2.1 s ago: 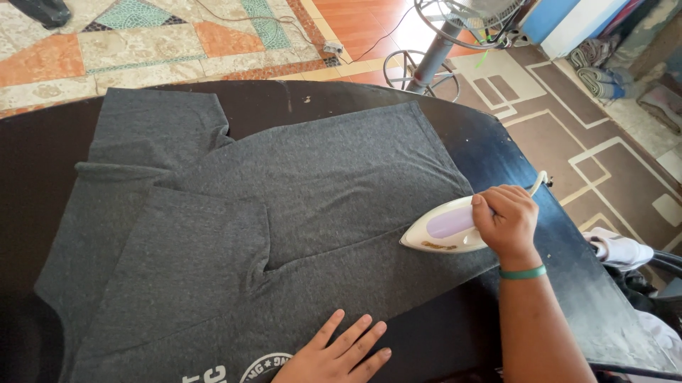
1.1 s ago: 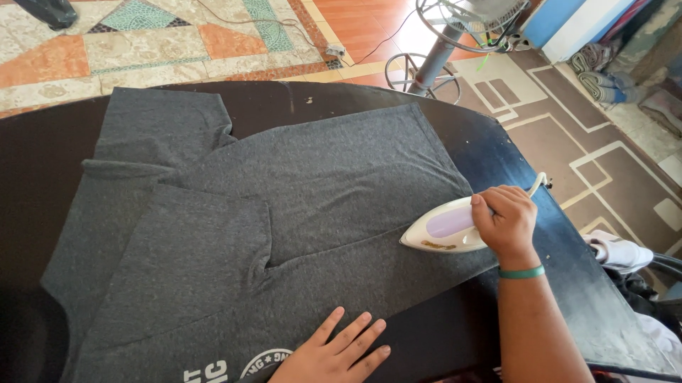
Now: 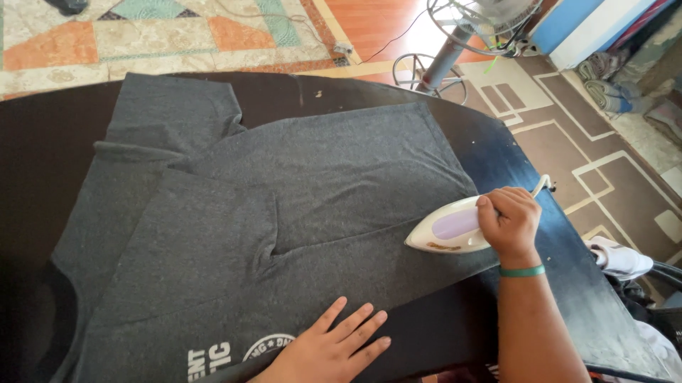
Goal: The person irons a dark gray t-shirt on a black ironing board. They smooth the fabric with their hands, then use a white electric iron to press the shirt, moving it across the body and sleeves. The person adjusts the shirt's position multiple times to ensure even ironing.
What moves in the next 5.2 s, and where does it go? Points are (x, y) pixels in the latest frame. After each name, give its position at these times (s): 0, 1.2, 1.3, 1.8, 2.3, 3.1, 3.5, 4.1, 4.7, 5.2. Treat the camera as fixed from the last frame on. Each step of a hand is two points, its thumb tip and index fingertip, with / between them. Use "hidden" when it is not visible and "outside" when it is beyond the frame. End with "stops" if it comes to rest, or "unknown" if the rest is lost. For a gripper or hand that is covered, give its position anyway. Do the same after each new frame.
white and lilac electric iron: (458, 227) (385, 272) (370, 281) (297, 308) (221, 345) (195, 361) (186, 271) (183, 238) (211, 207) (301, 300)
left hand: (370, 377)/(388, 340) (141, 321)/(151, 281) (129, 317)/(141, 280) (101, 300)/(120, 276) (83, 293)/(108, 272) (99, 304)/(104, 287) outside outside outside (182, 376)/(174, 382)
right hand: (485, 195)/(483, 212) (407, 269)/(404, 238) (394, 275)/(389, 246) (330, 304)/(320, 269) (258, 332)/(247, 298) (223, 348)/(216, 307) (198, 264)/(200, 228) (170, 230)/(190, 198) (200, 197)/(224, 171) (304, 305)/(311, 259)

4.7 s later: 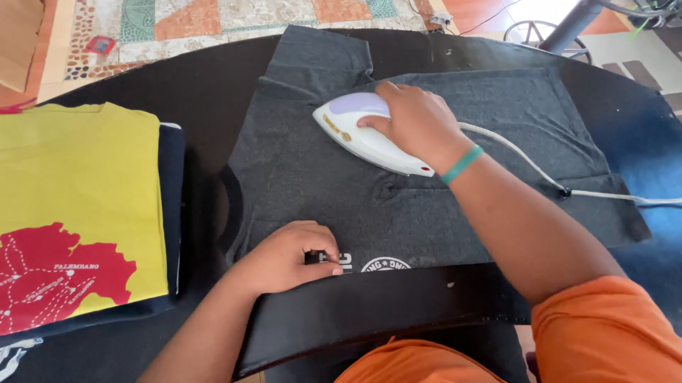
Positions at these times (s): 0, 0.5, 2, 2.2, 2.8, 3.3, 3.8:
white and lilac electric iron: (370, 132) (421, 224) outside outside outside outside outside
left hand: (341, 267)/(339, 268) (346, 260)/(338, 265) (273, 223)/(280, 225) (258, 219)/(266, 222) (256, 209)/(267, 211) (303, 217)/(303, 230) (333, 241)/(330, 250)
right hand: (363, 122)/(380, 103) (450, 223)/(455, 187) outside outside outside (633, 200)/(654, 170) (592, 227)/(618, 182)

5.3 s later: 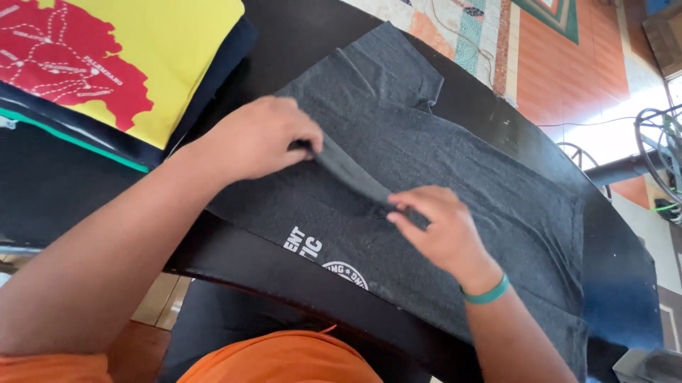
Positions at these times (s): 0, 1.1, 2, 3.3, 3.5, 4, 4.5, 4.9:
dark gray t-shirt: (405, 176) (411, 186) (389, 212) stops
left hand: (308, 151)/(309, 150) (326, 152)/(327, 146) (338, 163)/(341, 132) (332, 202)/(338, 163) (331, 204)/(337, 163) (322, 218)/(334, 170) (389, 131)/(389, 104) (406, 109)/(399, 77)
right hand: (394, 214)/(390, 198) (389, 207)/(387, 200) (390, 215)/(402, 185) (549, 318)/(584, 304) (549, 318)/(584, 304) (542, 333)/(581, 320) (547, 244)/(582, 227) (548, 232)/(574, 222)

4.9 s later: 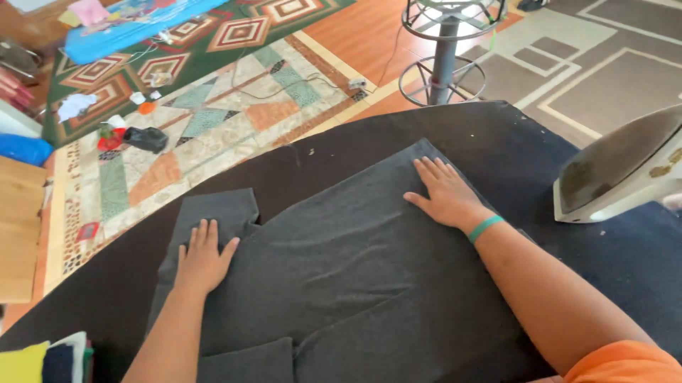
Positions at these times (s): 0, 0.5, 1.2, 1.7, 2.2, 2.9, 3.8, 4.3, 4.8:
left hand: (236, 238)/(214, 223) (238, 225)/(224, 209) (252, 219)/(235, 203) (239, 212)/(217, 203) (238, 207)/(214, 200) (233, 282)/(223, 251) (166, 350)/(166, 333) (140, 356)/(143, 342) (146, 340)/(146, 333)
right hand: (405, 194)/(416, 162) (403, 193)/(412, 166) (404, 195)/(413, 169) (405, 196)/(412, 171) (405, 196)/(413, 171) (407, 199)/(413, 165) (407, 199)/(411, 174) (486, 194)/(476, 171) unknown

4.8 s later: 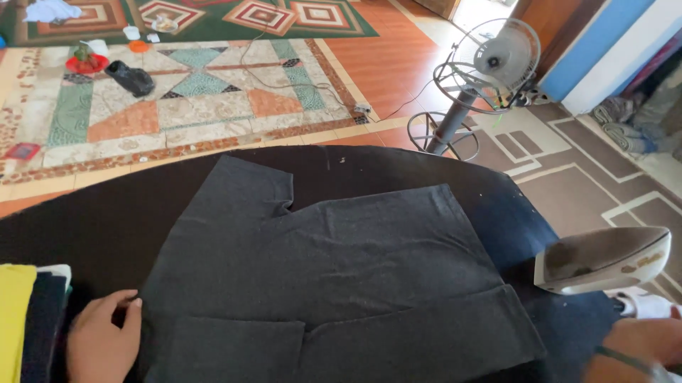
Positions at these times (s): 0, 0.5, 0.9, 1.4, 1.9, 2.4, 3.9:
white and lilac electric iron: (603, 261) (603, 261) (587, 265) (510, 264) (414, 283) (401, 287) (420, 242)
left hand: (133, 302)/(132, 294) (128, 308)/(129, 295) (128, 312)/(127, 295) (155, 329)/(155, 301) (200, 351)/(212, 338) outside/(251, 363) (282, 370)/(284, 377)

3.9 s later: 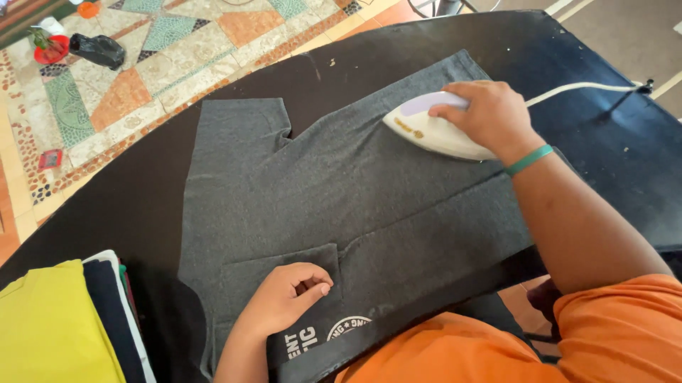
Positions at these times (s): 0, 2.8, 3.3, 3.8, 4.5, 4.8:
white and lilac electric iron: (442, 126) (472, 100) (471, 99) (472, 97) (456, 129) (407, 173)
right hand: (431, 110)/(447, 90) (473, 80)/(493, 75) (470, 78)/(495, 77) (465, 65)/(489, 65) (462, 113)/(472, 97) (411, 164)/(413, 142)

